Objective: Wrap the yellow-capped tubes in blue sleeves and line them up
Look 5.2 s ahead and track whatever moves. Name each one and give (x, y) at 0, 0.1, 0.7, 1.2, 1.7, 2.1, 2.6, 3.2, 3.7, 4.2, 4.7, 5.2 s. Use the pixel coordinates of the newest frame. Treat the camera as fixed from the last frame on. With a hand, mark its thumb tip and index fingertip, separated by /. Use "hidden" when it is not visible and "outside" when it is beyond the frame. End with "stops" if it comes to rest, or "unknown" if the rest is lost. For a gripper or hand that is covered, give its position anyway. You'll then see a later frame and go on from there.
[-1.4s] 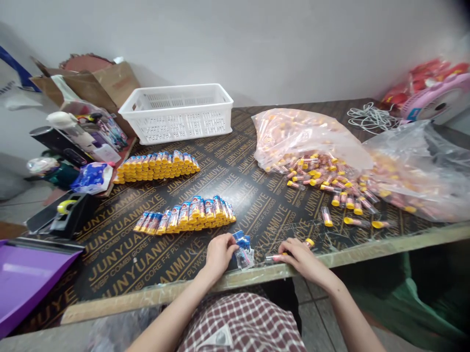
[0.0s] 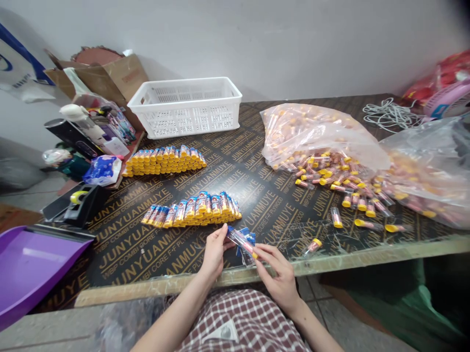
yellow-capped tube: (246, 245) (245, 245) (255, 262) (255, 262) (232, 257) (153, 215) hidden hidden hidden hidden hidden hidden
blue sleeve: (234, 235) (235, 234) (253, 254) (253, 254) (231, 249) (156, 211) hidden hidden hidden hidden hidden hidden
yellow-capped tube: (313, 246) (313, 246) (313, 246) (313, 246) (313, 246) (313, 246) (308, 247) (284, 240) (283, 245) (263, 245) (254, 250) (254, 248)
blue sleeve: hidden hidden hidden hidden hidden hidden hidden (242, 242) (238, 242) (238, 234) stops
left hand: (229, 225)/(233, 232) (235, 229)/(235, 230) (259, 256)/(260, 256) (260, 256)/(260, 256) (235, 251)/(234, 256) (159, 212)/(157, 215) (202, 223)/(201, 229) (242, 242)/(243, 246) (243, 239)/(233, 238) (234, 226)/(232, 233) stops
right hand: (260, 262)/(252, 249) (261, 261)/(251, 250) (261, 274)/(256, 238) (260, 274)/(260, 236) (263, 265)/(270, 226) (316, 255)/(309, 245) (299, 247)/(297, 244) (278, 243)/(273, 231) (277, 242)/(278, 242) (271, 257)/(268, 249) (262, 262)/(254, 251) (264, 261)/(256, 249)

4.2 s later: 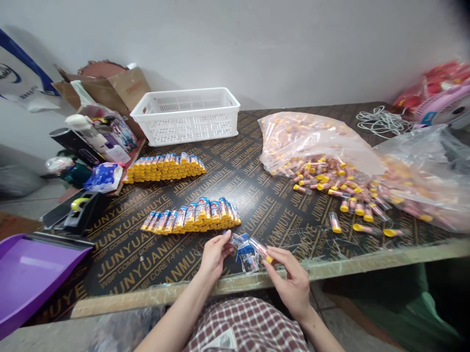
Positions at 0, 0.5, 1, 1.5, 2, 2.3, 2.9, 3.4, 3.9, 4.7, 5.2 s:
yellow-capped tube: (261, 250) (252, 255) (252, 253) (248, 257) (254, 269) (254, 269) (233, 266) (147, 220) hidden hidden hidden
blue sleeve: (237, 240) (236, 240) (238, 241) (243, 247) (253, 261) (254, 261) (238, 259) (153, 215) hidden hidden hidden
yellow-capped tube: (335, 223) (335, 223) (335, 223) (335, 223) (335, 223) (335, 223) (335, 223) (335, 223) (335, 223) (278, 230) (267, 241)
left hand: (233, 232)/(231, 239) (231, 232)/(229, 238) (230, 233)/(229, 240) (244, 242)/(244, 242) (257, 261)/(257, 261) (258, 262)/(258, 261) (242, 258)/(239, 259) (155, 215)/(152, 218) (226, 240)/(225, 238) (240, 246)/(242, 249) (241, 243)/(235, 246)
right hand: (270, 263)/(266, 254) (261, 268)/(253, 257) (262, 267)/(254, 255) (260, 267)/(251, 250) (261, 282)/(254, 246) (260, 282)/(256, 245) (253, 273)/(262, 233) (273, 248)/(275, 232) (293, 237)/(293, 228) (283, 234)/(280, 229) (274, 248)/(272, 240)

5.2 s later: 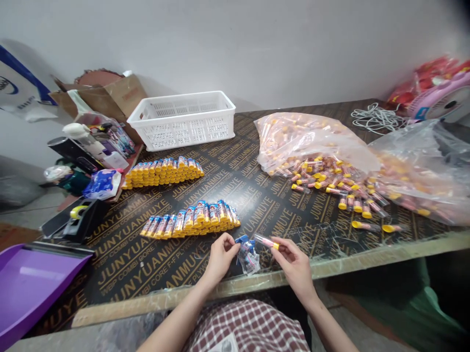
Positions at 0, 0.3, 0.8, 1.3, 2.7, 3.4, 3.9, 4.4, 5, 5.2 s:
yellow-capped tube: (267, 242) (263, 246) (256, 247) (249, 259) (254, 266) (156, 227) hidden hidden hidden hidden
blue sleeve: (239, 242) (236, 239) (238, 240) (245, 249) (252, 259) (161, 221) hidden hidden hidden hidden
yellow-capped tube: hidden hidden hidden hidden hidden hidden hidden hidden (302, 228) (286, 241)
left hand: (240, 245)/(234, 248) (239, 241)/(234, 239) (232, 235)/(231, 242) (247, 247)/(248, 245) (255, 260)/(255, 265) (174, 225)/(170, 228) unknown
right hand: (274, 248)/(271, 240) (272, 258)/(268, 248) (267, 262)/(261, 251) (259, 270)/(253, 245) (259, 280)/(256, 242) (261, 243)/(266, 223) (293, 225)/(294, 219) (343, 199)/(358, 199) (300, 234)/(305, 226) (286, 252)/(285, 238)

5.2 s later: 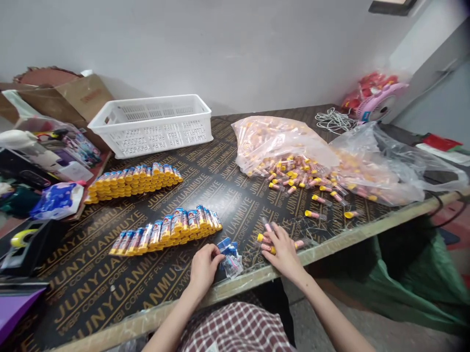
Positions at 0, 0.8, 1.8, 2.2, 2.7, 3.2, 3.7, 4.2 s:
yellow-capped tube: (267, 248) (251, 245) (224, 260) (230, 270) (232, 270) (185, 260) hidden hidden
blue sleeve: (222, 255) (214, 247) (215, 248) (227, 260) (230, 261) (185, 251) hidden hidden
yellow-capped tube: (267, 225) (259, 227) (259, 227) (259, 227) (259, 227) (259, 227) (249, 238) (250, 236)
yellow-capped tube: (265, 239) (249, 252) stops
left hand: (221, 255)/(219, 260) (222, 250)/(217, 246) (216, 242)/(219, 242) (231, 258)/(235, 261) (234, 260)/(237, 263) (188, 250)/(185, 256) (137, 228)/(133, 241) (222, 254)/(220, 253)
right hand: (267, 248)/(265, 235) (253, 249)/(247, 238) (237, 270)/(224, 255) (239, 280)/(227, 244) (239, 282)/(232, 245) (256, 231)/(260, 215) (251, 242)/(251, 238) (251, 238)/(253, 237)

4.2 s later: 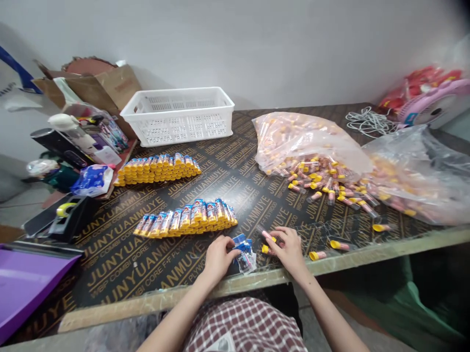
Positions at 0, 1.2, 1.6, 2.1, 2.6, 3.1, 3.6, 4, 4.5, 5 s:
yellow-capped tube: (267, 236) (267, 240) (265, 241) (258, 247) (243, 254) (250, 269) (251, 268) (251, 269) (246, 266) (168, 217)
blue sleeve: (238, 248) (238, 249) (234, 243) (235, 240) (233, 242) (248, 259) (249, 258) (249, 259) (244, 255) (170, 211)
left hand: (238, 249)/(236, 248) (237, 250)/(237, 258) (238, 250)/(232, 241) (229, 236)/(228, 241) (233, 237)/(232, 237) (254, 262)/(255, 262) (256, 264)/(257, 263) (257, 266)/(257, 264) (250, 263)/(251, 264) (181, 214)/(172, 207)
right hand: (268, 238)/(270, 237) (270, 244)/(270, 237) (272, 249)/(270, 240) (267, 260)/(263, 250) (257, 265)/(247, 259) (258, 280)/(249, 243) (256, 281)/(252, 243) (256, 282)/(254, 242) (251, 277)/(254, 236) (274, 246)/(273, 242)

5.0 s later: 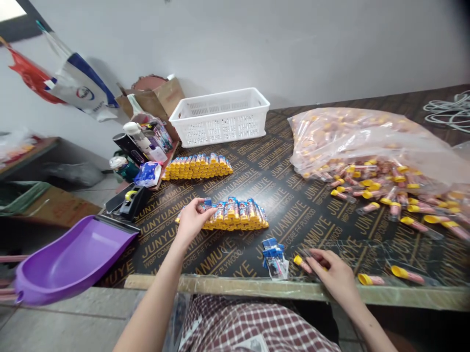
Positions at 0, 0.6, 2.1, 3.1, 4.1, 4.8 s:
yellow-capped tube: (322, 262) (316, 260) (296, 254) (286, 274) (288, 277) (254, 258)
blue sleeve: hidden (269, 250) (269, 246) (284, 263) (286, 266) (251, 249)
left hand: (216, 210)/(209, 203) (269, 252)/(266, 250) (263, 238)/(261, 242) (290, 266)/(289, 268) (293, 273)/(291, 269) (255, 249)/(253, 251)
right hand: (311, 258)/(310, 253) (311, 255)/(309, 254) (307, 270)/(303, 258) (295, 290)/(286, 249) (294, 294)/(291, 250) (265, 273)/(262, 235)

